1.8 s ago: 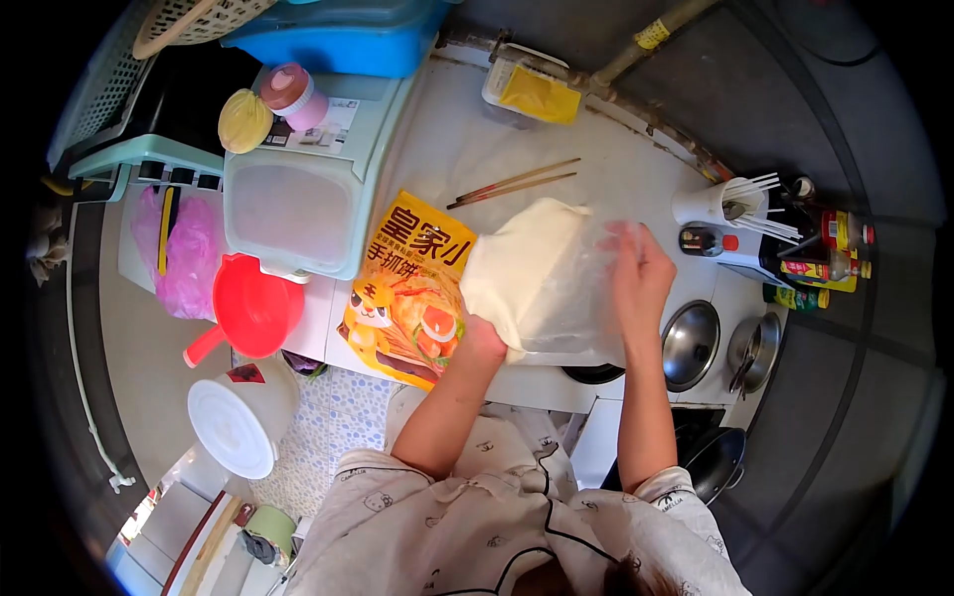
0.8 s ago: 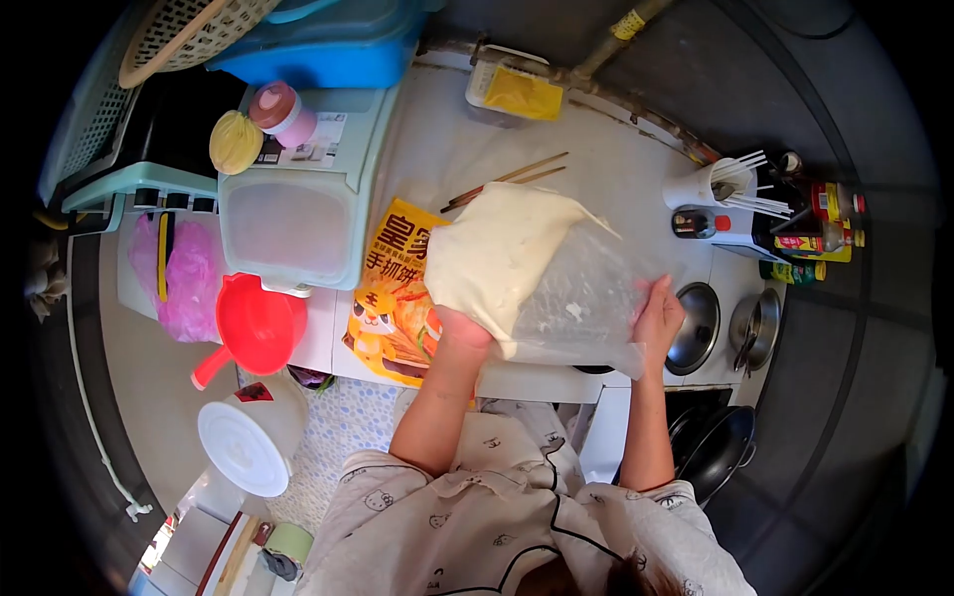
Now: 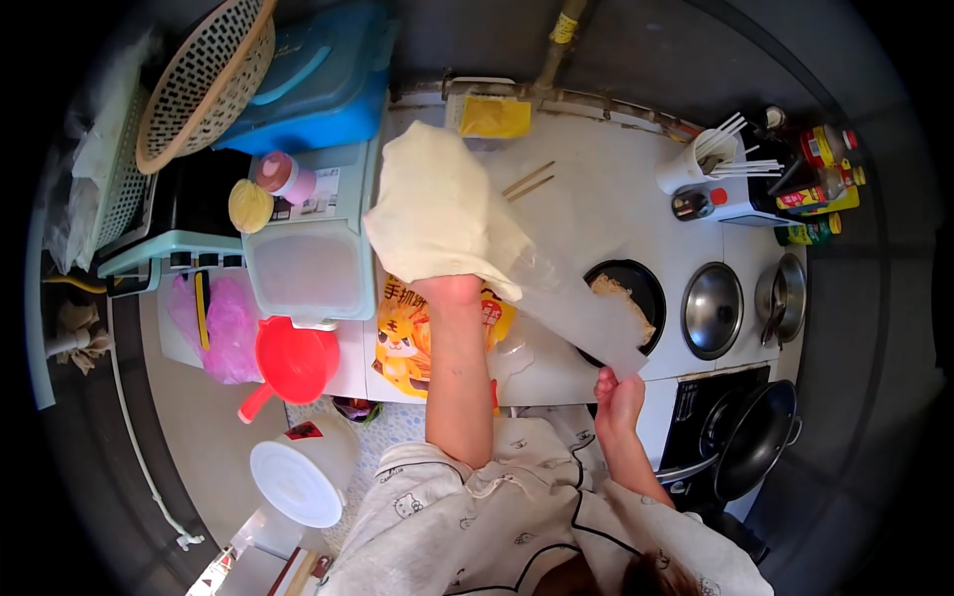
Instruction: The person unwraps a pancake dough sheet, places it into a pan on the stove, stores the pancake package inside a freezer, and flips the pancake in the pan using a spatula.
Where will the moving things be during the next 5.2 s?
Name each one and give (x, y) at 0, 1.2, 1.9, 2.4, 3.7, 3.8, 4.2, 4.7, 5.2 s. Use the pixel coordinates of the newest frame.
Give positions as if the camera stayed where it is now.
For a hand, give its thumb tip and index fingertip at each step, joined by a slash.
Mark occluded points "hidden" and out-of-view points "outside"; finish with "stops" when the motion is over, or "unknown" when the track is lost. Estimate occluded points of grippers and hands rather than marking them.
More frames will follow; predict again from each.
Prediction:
stretched pancake dough sheet: (432, 209) (504, 134) (791, 454) (740, 428) (746, 430) (741, 456) (744, 440) stops
translucent plastic film: (574, 302) (531, 246) stops
left hand: (383, 204)/(396, 160) (477, 114)/(544, 71) (816, 439)/(815, 440) (735, 460)/(744, 457) (754, 456)/(754, 454) (771, 446)/(773, 443) (776, 358)/(775, 348) (613, 383)/(613, 379) (682, 453)/(681, 448)
right hand: (628, 359)/(612, 357) (588, 319)/(615, 299) (742, 532)/(743, 521) (743, 542)/(739, 532) (752, 517)/(750, 511) (753, 509)/(750, 504) (760, 452)/(761, 450) (747, 435)/(751, 437) (676, 498)/(688, 494)

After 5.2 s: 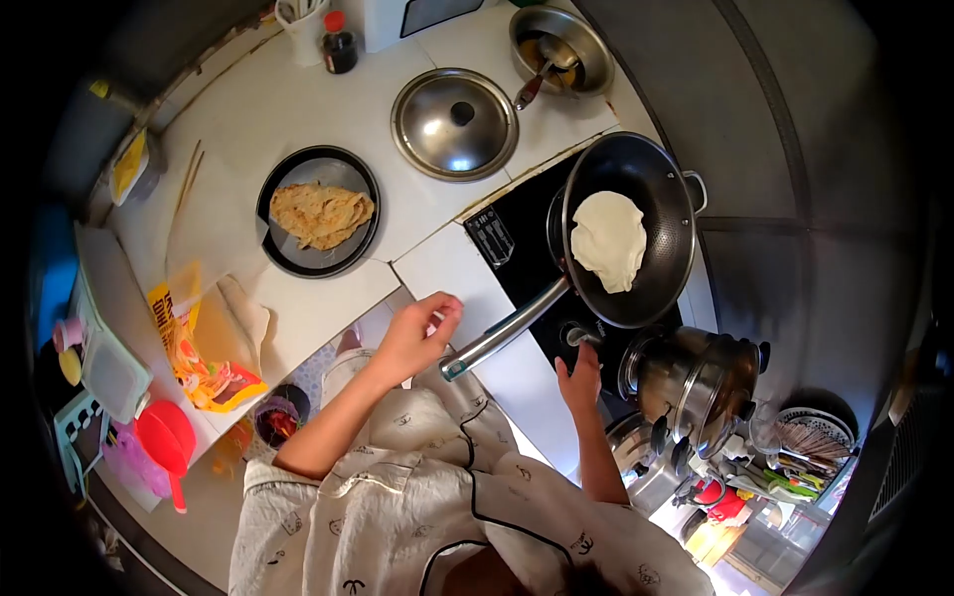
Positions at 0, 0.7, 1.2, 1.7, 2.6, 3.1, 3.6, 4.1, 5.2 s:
round pancake dough sheet: hidden hidden (237, 328) (246, 316) (230, 311) (236, 307) (236, 309) (226, 315) (237, 317)
translucent plastic film: hidden hidden hidden hidden hidden hidden (230, 319) (207, 319) (191, 331)
left hand: (456, 317)/(459, 309) (205, 365)/(187, 356) (198, 378)/(186, 364) (204, 368)/(194, 356) (254, 346)/(244, 340) (253, 338)/(248, 336) (249, 344)/(240, 356) (218, 344)/(225, 347) (192, 350)/(201, 358)
right hand: (567, 357)/(582, 344) (398, 407)/(394, 405) (236, 351)/(228, 326) (250, 358)/(257, 352) (249, 324)/(257, 329) (263, 316)/(264, 326) (262, 321)/(266, 319) (262, 314)/(267, 309) (264, 316)/(264, 321)

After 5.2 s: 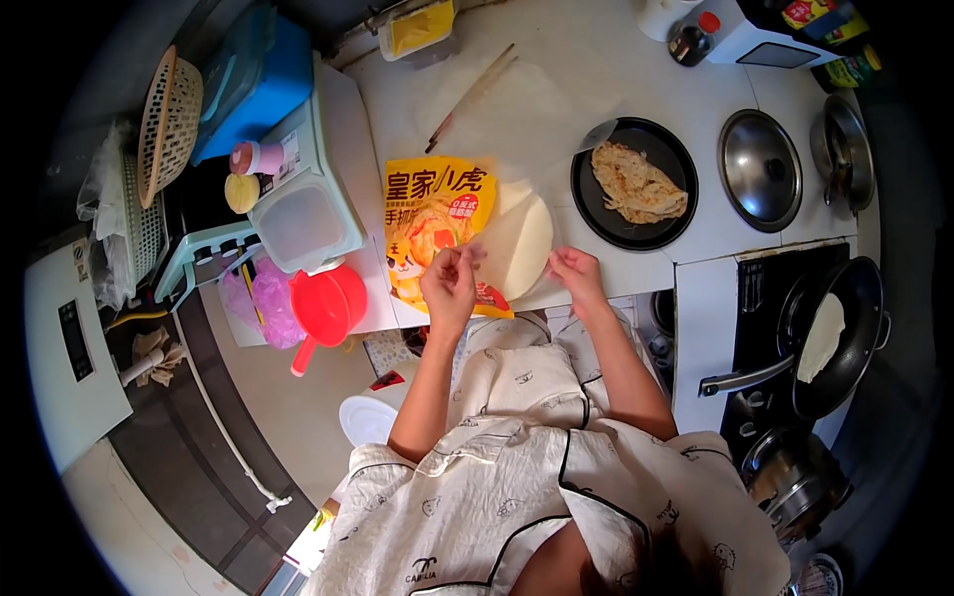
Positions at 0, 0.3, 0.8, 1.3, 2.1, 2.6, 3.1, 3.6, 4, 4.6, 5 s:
round pancake dough sheet: (516, 238) (523, 238) (559, 231) (658, 256) (830, 293) (649, 170) (599, 34) (629, 83) (619, 96) stops
translucent plastic film: (496, 238) (500, 238) (519, 226) (544, 237) (503, 104) (522, 114) (522, 114) (522, 114) (522, 114) hidden hidden
yellow pancake package: (438, 231) (438, 231) (438, 231) (438, 231) (438, 231) (435, 234) (426, 235) (419, 262) (397, 308) (404, 516) (438, 554)
left hand: (467, 251)/(472, 264) (466, 248)/(472, 263) (451, 233)/(455, 253) (437, 218)/(431, 239) (422, 131)/(423, 146) (448, 160)/(413, 149) (433, 254)/(426, 240) (375, 288)/(386, 292) (354, 375)/(369, 376) (420, 549)/(386, 542) (455, 571)/(450, 560)
right hand: (550, 253)/(545, 256) (564, 252)/(558, 255) (626, 248)/(614, 251) (759, 292)/(742, 295) (877, 380)/(883, 329) (742, 198)/(708, 151) (664, 38)/(644, 19) (683, 92)/(674, 90) (465, 313)/(463, 264) (417, 509)/(403, 492) (413, 571)/(405, 561)

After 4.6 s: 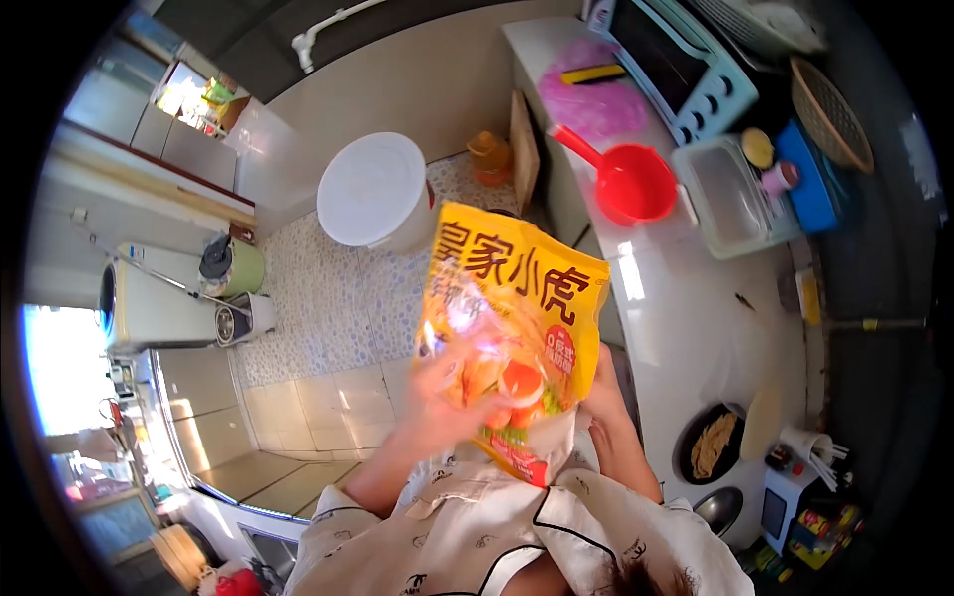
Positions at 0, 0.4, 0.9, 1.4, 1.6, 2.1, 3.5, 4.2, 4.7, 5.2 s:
yellow pancake package: (510, 335) (288, 322) (328, 223) hidden hidden hidden (200, 215) (186, 171) (163, 151) (180, 108)
pink plastic bag: (593, 92) (593, 92) (593, 92) (589, 88) (608, 41) (469, 28) (163, 220) (136, 162) (156, 131) (175, 80)
left hand: (504, 391)/(490, 326) (268, 351)/(277, 334) (325, 249)/(352, 238) unknown
right hand: (546, 362)/(548, 330) (282, 306)/(290, 284) (335, 147)/(340, 171) (611, 89)/(620, 96) (639, 17)/(636, 23) (417, 55)/(420, 45) (146, 198)/(146, 198) (136, 159)/(135, 161) (164, 139)/(165, 137) (176, 75)/(178, 81)

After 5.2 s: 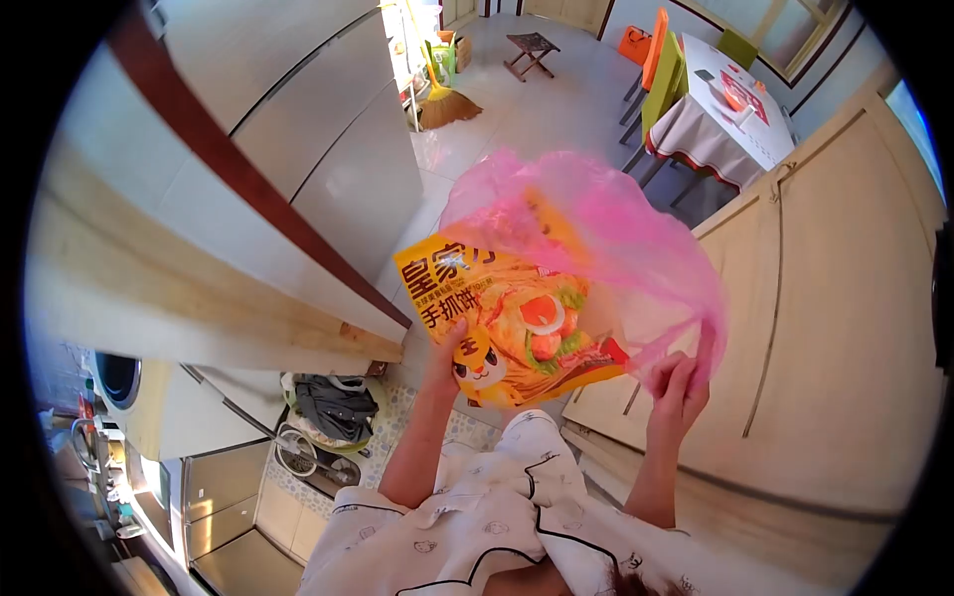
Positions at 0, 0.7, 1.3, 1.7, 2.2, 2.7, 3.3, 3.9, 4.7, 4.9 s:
yellow pancake package: (514, 305) (487, 102) (505, 89) (516, 89) (510, 73) (458, 94) (409, 156) (392, 175) (487, 257) (494, 273)
pink plastic bag: (604, 253) (493, 100) (522, 72) (502, 51) (493, 56) (451, 93) (401, 149) (372, 172) (467, 255) (475, 273)
silver freezer door: (358, 201) (358, 201) (358, 201) (358, 201) (358, 201) (358, 201) (358, 201) (358, 201) (359, 170) (366, 164)
left hand: (465, 324)/(470, 307) (466, 126)/(468, 127) (493, 103)/(492, 103) (509, 103)/(506, 105) (510, 79)/(507, 83) (456, 119)/(455, 119) (408, 201)/(414, 203) (413, 200)/(417, 203) (475, 269)/(476, 272) (485, 273)/(484, 276)
right hand: (673, 365)/(650, 377) (475, 272)/(473, 268) (485, 52)/(470, 45) (458, 7)/(451, 12) (424, 39)/(421, 39) (515, 112)/(482, 112) (458, 111)/(446, 130) (415, 131)/(409, 157) (309, 222)/(307, 230) (359, 236)/(351, 238)

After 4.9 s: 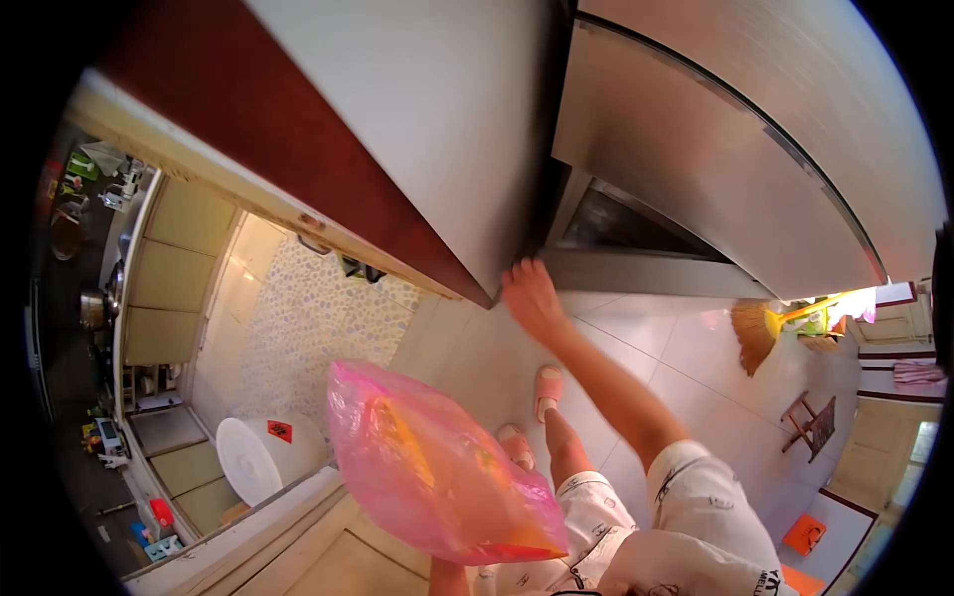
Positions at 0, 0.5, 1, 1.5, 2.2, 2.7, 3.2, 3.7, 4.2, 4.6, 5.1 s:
yellow pancake package: (447, 477) (512, 417) (598, 350) (663, 217) hidden hidden hidden hidden hidden hidden hidden
pink plastic bag: (437, 465) (511, 410) (592, 345) (644, 211) (695, 235) (695, 235) hidden hidden hidden hidden hidden
silver freezer door: (653, 274) (670, 382) (723, 381) (710, 366) (696, 378) (681, 391) (653, 304) (635, 205) (624, 255) (601, 339) (596, 273)
left hand: (445, 469)/(451, 461) (489, 443)/(495, 436) (569, 372)/(572, 367) (662, 206)/(663, 202) (680, 250)/(664, 238) (471, 509)/(468, 505) (440, 529)/(437, 523) (410, 526)/(410, 524) (301, 491)/(301, 487) (311, 461)/(313, 460) (316, 456)/(319, 454)
right hand: (513, 293)/(510, 281) (663, 452)/(697, 438) (723, 466)/(752, 450) (741, 441)/(769, 424) unknown

